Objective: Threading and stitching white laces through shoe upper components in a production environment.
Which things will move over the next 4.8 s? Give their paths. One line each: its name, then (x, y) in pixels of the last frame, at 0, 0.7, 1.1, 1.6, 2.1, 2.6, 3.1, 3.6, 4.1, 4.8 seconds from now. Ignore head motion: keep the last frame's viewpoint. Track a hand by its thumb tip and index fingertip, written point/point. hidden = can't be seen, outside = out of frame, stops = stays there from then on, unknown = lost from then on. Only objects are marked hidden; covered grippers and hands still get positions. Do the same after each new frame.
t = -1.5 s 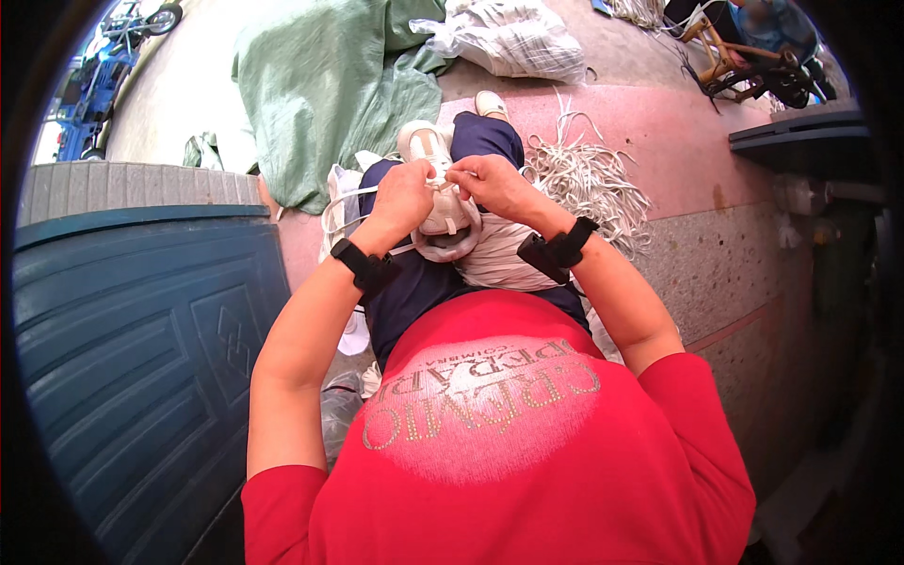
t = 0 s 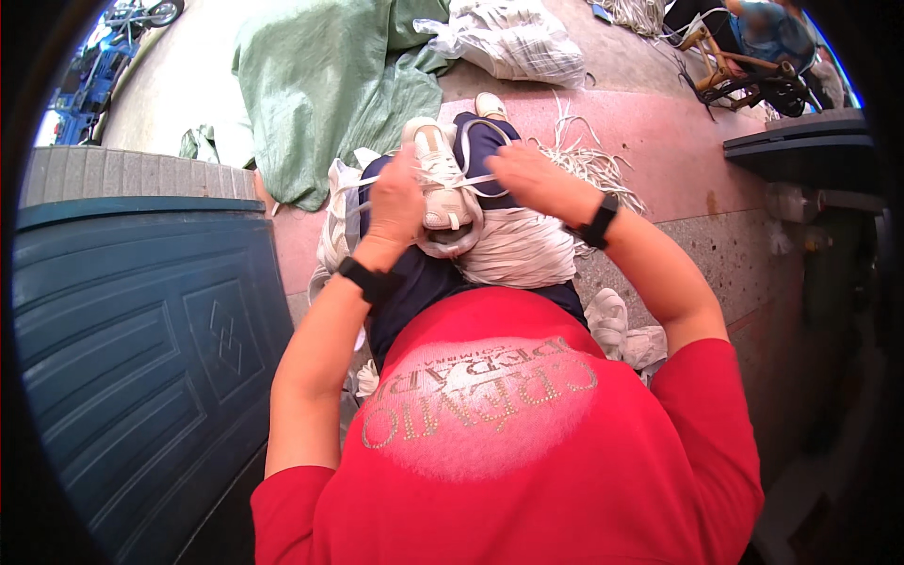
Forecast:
white shoelace: (455, 181) (445, 185) (427, 184) (439, 183) (417, 189) (433, 184) (433, 183) (434, 184) (430, 181) (429, 171)
left hand: (406, 167)/(408, 148) (295, 175)/(300, 180) (397, 196)/(399, 209) (394, 195)/(396, 202) (391, 198)/(388, 202) (401, 185)/(400, 186) (405, 186)/(403, 183) (406, 190)/(404, 185) (415, 193)/(416, 187) (426, 184)/(415, 190)
right hand: (516, 180)/(507, 175) (570, 150)/(565, 146) (453, 183)/(440, 172) (481, 160)/(472, 142) (449, 188)/(440, 176) (456, 180)/(444, 160) (461, 177)/(447, 161) (459, 176)/(450, 161) (455, 183)/(447, 168) (451, 175)/(447, 163)

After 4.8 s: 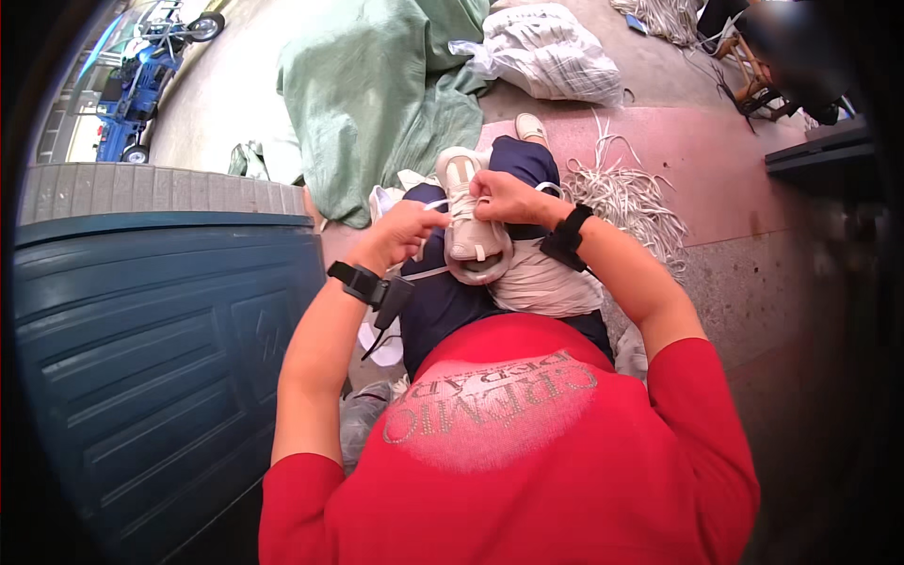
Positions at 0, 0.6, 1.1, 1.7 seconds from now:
left hand: (459, 222)/(449, 228) (442, 218)/(427, 229) (401, 216)/(393, 230) (437, 231)/(436, 227)
right hand: (482, 212)/(479, 200) (482, 212)/(477, 195) (513, 180)/(514, 183) (512, 225)/(510, 225)

